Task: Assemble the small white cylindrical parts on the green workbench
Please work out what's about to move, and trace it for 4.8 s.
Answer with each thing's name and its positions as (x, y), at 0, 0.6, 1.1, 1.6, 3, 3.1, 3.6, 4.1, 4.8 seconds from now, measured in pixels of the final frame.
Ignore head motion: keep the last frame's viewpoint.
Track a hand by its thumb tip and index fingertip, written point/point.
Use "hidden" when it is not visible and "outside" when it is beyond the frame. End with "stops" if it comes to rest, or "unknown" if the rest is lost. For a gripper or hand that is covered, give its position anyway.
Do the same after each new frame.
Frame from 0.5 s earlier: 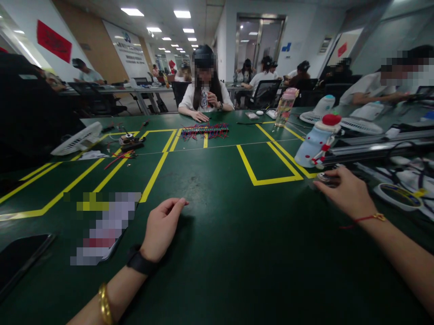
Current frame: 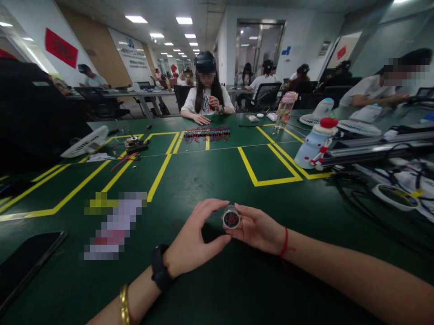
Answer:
silver-white metal cylinder: (231, 218) (233, 212) (236, 218) (233, 212) (314, 188) (318, 187) stops
left hand: (227, 236)/(230, 205) (233, 220)/(232, 207) (231, 213)/(249, 241) (228, 219)/(233, 218) (200, 195)/(200, 199) (200, 195)/(199, 199) (200, 195)/(200, 200) (199, 195)/(198, 200) (195, 194)/(194, 191)
right hand: (235, 208)/(228, 212) (242, 200)/(233, 208) (238, 205)/(233, 207) (237, 220)/(231, 206) (298, 186)/(303, 174) (268, 192)/(269, 180) (300, 168)/(299, 168) (323, 177)/(324, 179) (322, 180)/(324, 179)

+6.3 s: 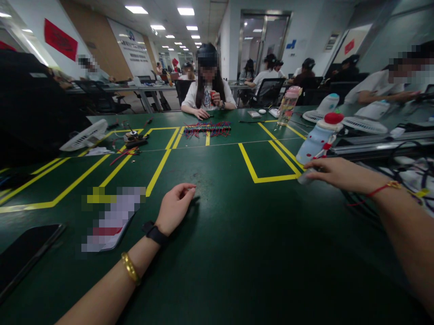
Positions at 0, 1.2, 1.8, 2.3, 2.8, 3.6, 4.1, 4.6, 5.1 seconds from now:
silver-white metal cylinder: (306, 177) (233, 215) (235, 214) (234, 214) (235, 214) (321, 175) (331, 182) stops
left hand: (195, 189)/(196, 188) (229, 206)/(231, 205) (224, 213)/(227, 211) (222, 216)/(225, 214) (223, 221)/(229, 217) (193, 189)/(195, 188) (198, 192)/(197, 191) (189, 194)/(190, 191) (186, 197)/(188, 194)
right hand: (306, 175)/(303, 171) (233, 231)/(229, 211) (236, 228)/(233, 211) (235, 228)/(232, 212) (237, 228)/(234, 211) (316, 181)/(321, 176) (261, 208)/(257, 193) (261, 192)/(263, 195) (339, 171)/(339, 174)

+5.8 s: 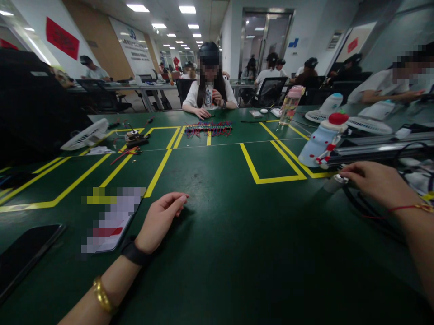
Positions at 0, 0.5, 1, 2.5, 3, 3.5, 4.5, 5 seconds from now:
silver-white metal cylinder: (336, 183) (336, 183) (335, 181) (241, 212) (269, 187) (294, 185) (333, 181) (333, 181)
left hand: (186, 198)/(188, 196) (186, 198)/(188, 197) (187, 198)/(189, 197) (227, 220)/(228, 215) (204, 203)/(205, 195) (186, 192)/(186, 190) (189, 195)/(188, 193) (188, 196)/(188, 193)
right hand: (343, 173)/(342, 175) (341, 177)/(344, 178) (330, 187)/(337, 173) (242, 224)/(237, 205) (268, 195)/(269, 182) (309, 177)/(321, 169) (343, 173)/(346, 174) (341, 175)/(347, 175)

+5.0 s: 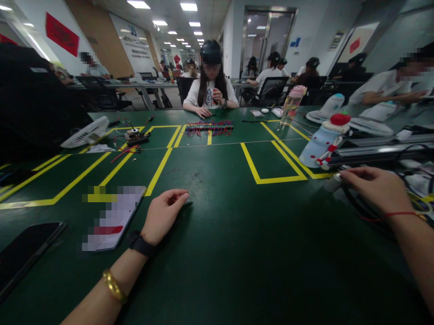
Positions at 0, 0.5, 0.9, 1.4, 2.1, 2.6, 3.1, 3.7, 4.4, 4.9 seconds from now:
silver-white metal cylinder: (333, 182) (333, 182) (332, 181) (235, 215) (240, 213) (270, 188) (329, 183) stops
left hand: (188, 195)/(188, 192) (189, 195)/(189, 193) (189, 194)/(188, 193) (191, 194)/(192, 194) (224, 217)/(226, 215) (209, 207)/(210, 200) (188, 198)/(188, 198) stops
right hand: (342, 176)/(348, 177) (342, 178)/(345, 176) (328, 183)/(337, 176) (236, 229)/(234, 214) (240, 225)/(237, 207) (267, 194)/(271, 182) (273, 200)/(276, 182) (319, 172)/(317, 172) (332, 175)/(337, 175) (337, 177)/(338, 175)

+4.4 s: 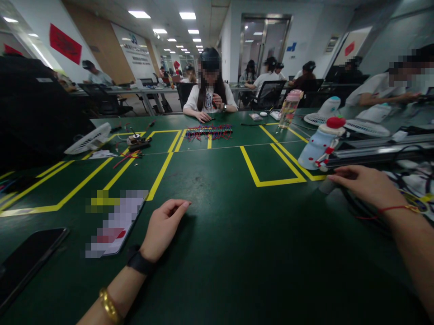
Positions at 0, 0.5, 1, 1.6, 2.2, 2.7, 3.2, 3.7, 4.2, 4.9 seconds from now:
silver-white metal cylinder: (328, 186) (328, 186) (295, 198) (240, 219) (238, 220) (238, 219) (266, 192) hidden hidden (322, 182)
left hand: (189, 204)/(190, 204) (189, 204)/(191, 204) (189, 204)/(191, 204) (192, 207)/(194, 206) (233, 212)/(237, 212) (230, 214)/(231, 211) (213, 214)/(215, 208) (186, 201)/(188, 202) stops

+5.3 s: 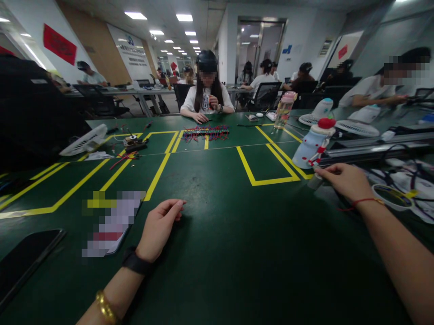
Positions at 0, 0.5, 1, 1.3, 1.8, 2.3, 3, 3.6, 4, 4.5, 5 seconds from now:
silver-white metal cylinder: (315, 181) (314, 179) (315, 179) (297, 180) (230, 222) (228, 222) (231, 222) (322, 173) (324, 176) (326, 179) (326, 179)
left hand: (184, 203)/(186, 203) (184, 204)/(185, 203) (183, 204)/(185, 204) (185, 204)/(187, 204) (215, 225)/(220, 214) (203, 214)/(207, 206) (182, 201)/(186, 200) stops
right hand: (317, 171)/(323, 174) (312, 179)/(315, 172) (310, 181)/(321, 175) (292, 187)/(300, 177) (232, 235)/(230, 219) (230, 222)/(232, 218) (246, 229)/(243, 214) (310, 175)/(321, 172) (298, 178)/(310, 167) (267, 196)/(266, 196) (332, 172)/(337, 173)

